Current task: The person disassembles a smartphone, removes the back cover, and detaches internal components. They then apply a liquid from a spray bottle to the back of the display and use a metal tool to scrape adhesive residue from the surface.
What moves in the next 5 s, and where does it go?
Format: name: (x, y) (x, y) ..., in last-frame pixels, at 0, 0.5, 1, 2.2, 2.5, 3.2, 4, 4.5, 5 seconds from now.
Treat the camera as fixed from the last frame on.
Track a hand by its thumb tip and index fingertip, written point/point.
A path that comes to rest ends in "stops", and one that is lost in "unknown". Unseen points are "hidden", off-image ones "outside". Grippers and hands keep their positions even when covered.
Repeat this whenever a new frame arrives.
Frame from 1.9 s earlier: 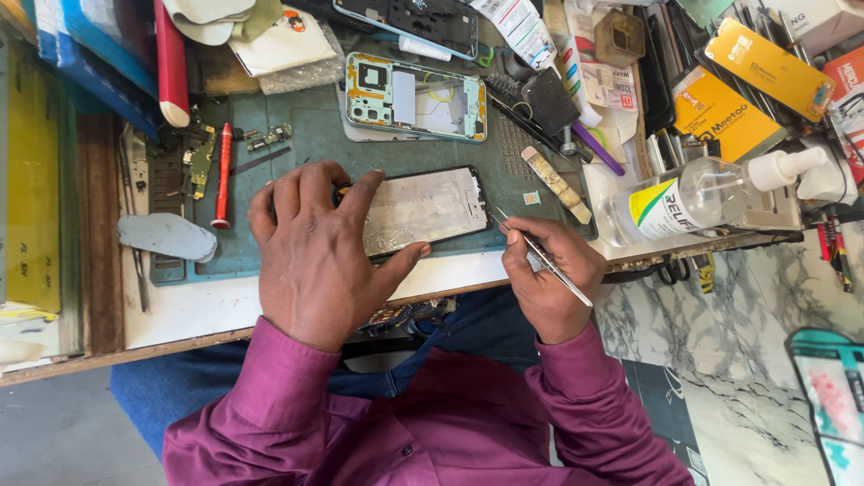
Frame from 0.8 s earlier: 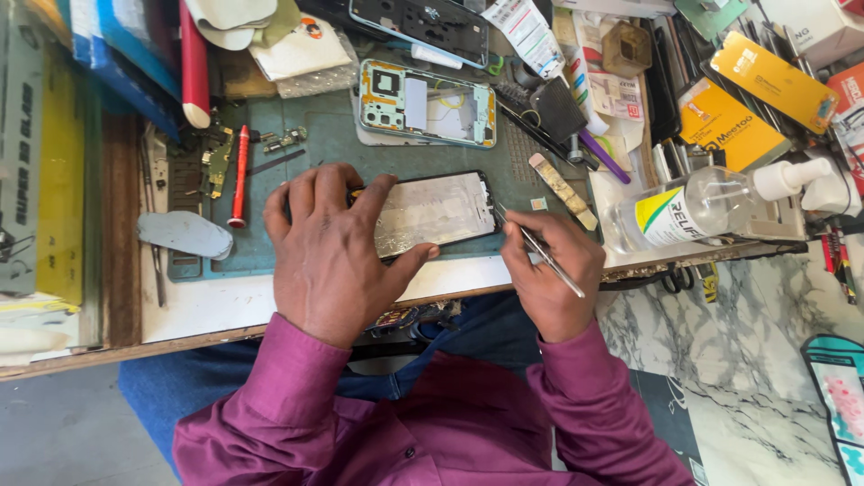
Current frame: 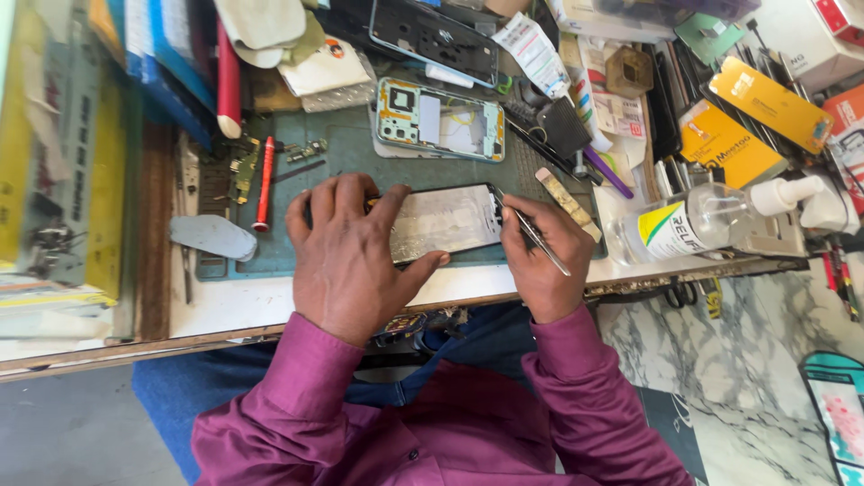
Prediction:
silver metal tweezers: (533, 232) (540, 229) (569, 225) (597, 231) (544, 130) (532, 100) (534, 108) stops
small metal scraper blade: hidden hidden hidden (305, 225) (324, 212) hidden hidden hidden hidden
left hand: (441, 257)/(401, 189) (442, 258)/(402, 189) (449, 268)/(396, 181) (319, 246)/(296, 228) (323, 222)/(309, 216) (366, 232)/(364, 229) (433, 273)/(412, 236) (393, 269)/(348, 185) (396, 265)/(362, 184)
right hand: (509, 211)/(514, 197) (512, 209)/(517, 194) (542, 206)/(548, 195) (606, 230)/(609, 236) (568, 167)/(581, 159) (535, 120)/(539, 104) (489, 262)/(493, 244) (523, 250)/(531, 244) (519, 253)/(527, 248)

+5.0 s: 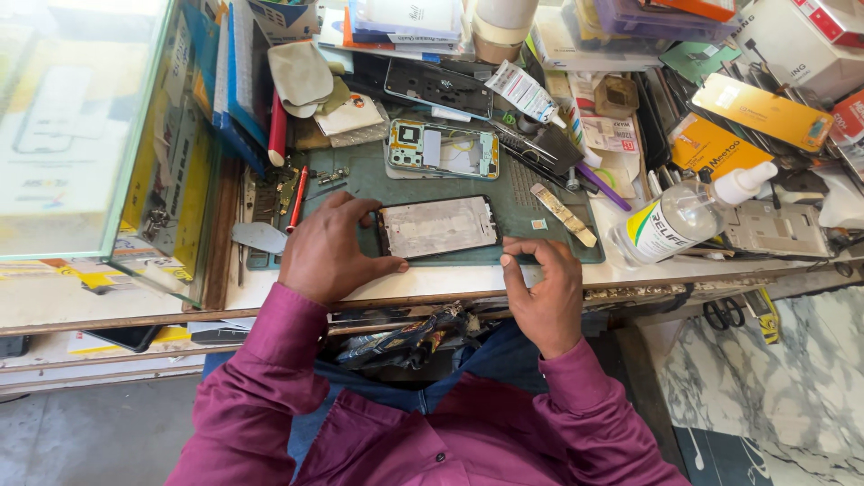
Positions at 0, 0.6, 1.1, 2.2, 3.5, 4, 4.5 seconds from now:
black-edged phone display frame with silver backing: (437, 227) (450, 237) (445, 236) (432, 236) (423, 240) stops
left hand: (402, 267)/(376, 205) (432, 291)/(387, 243) (433, 296)/(381, 242) (426, 300)/(371, 245) (414, 301)/(367, 246) stops
right hand: (505, 256)/(512, 252) (516, 245)/(520, 239) (507, 236)/(513, 230) (399, 246)/(397, 235) (391, 250)/(398, 245) (402, 242)/(409, 243) (405, 242)/(411, 240)

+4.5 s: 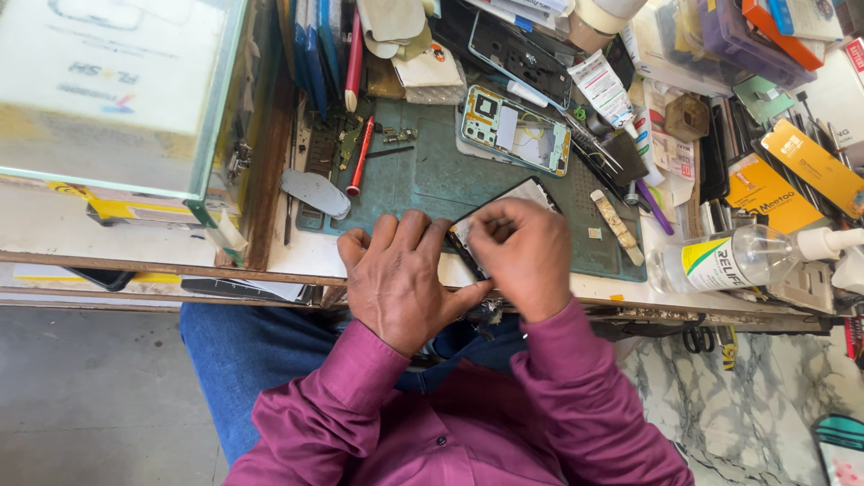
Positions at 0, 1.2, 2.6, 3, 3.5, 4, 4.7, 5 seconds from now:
right hand: (473, 223)/(479, 223) (496, 209)/(500, 210) (540, 186)/(544, 187) (540, 185)/(543, 188) (531, 186)/(534, 187) (528, 190)/(532, 194) (489, 216)/(496, 217) (481, 218)/(488, 217)

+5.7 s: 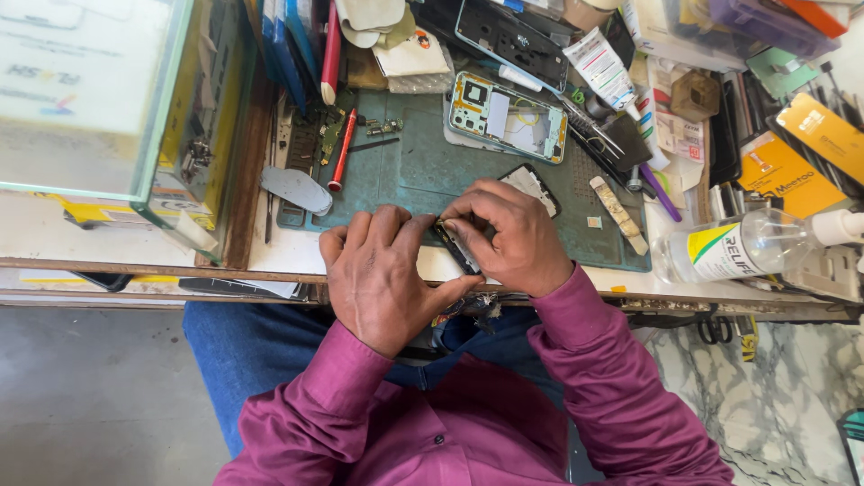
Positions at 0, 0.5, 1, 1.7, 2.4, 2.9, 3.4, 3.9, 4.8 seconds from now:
left hand: (476, 283)/(431, 222) (483, 280)/(435, 219) (483, 281)/(436, 219) (482, 277)/(437, 216) (472, 275)/(435, 203) stops
right hand: (452, 223)/(449, 215) (459, 222)/(454, 214) (462, 228)/(456, 218) (470, 226)/(471, 217) (468, 244)/(475, 235) (474, 249)/(475, 240) (476, 250)/(475, 241) (473, 248)/(473, 240) (472, 258)/(472, 250)

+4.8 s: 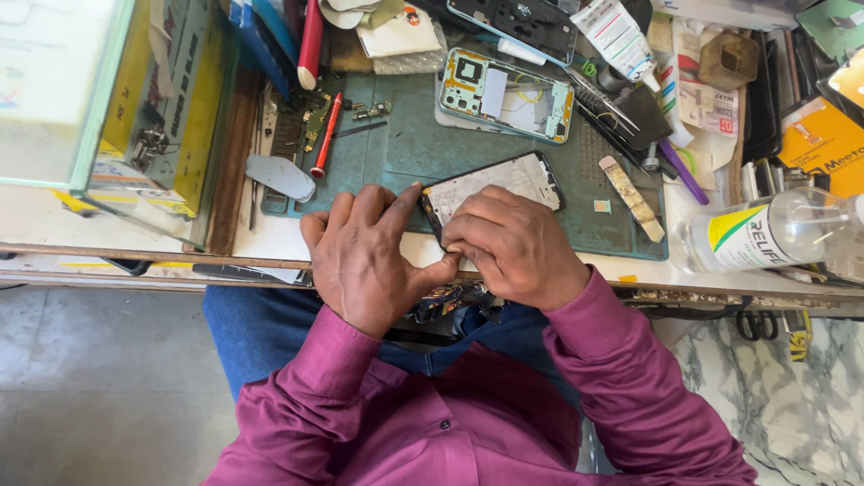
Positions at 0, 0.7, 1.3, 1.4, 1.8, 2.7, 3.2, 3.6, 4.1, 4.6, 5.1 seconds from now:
small metal scraper blade: hidden (480, 219) (490, 218) (492, 218) (498, 217) (497, 219) (490, 214) hidden hidden hidden (442, 242)
right hand: (457, 244)/(455, 236) (490, 227)/(489, 216) (506, 223)/(497, 200) (511, 219)/(503, 200) (530, 210)/(518, 194) (514, 219)/(506, 210) (499, 226)/(491, 199) (497, 225)/(490, 206) (482, 225)/(473, 206) (466, 226)/(465, 204) (447, 235)/(457, 197)

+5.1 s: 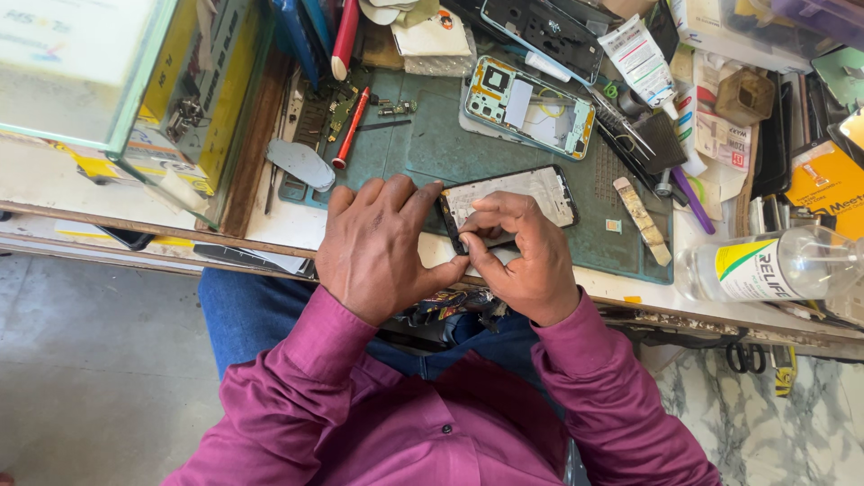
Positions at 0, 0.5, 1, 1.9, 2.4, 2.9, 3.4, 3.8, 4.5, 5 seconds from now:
right hand: (467, 238)/(483, 201) (469, 241)/(489, 204) (475, 241)/(499, 209) (474, 243)/(500, 220) (476, 239)/(505, 218) (473, 242)/(499, 224) (474, 246)/(499, 227) (472, 246)/(496, 229) (473, 242)/(497, 222) (472, 247)/(493, 229)

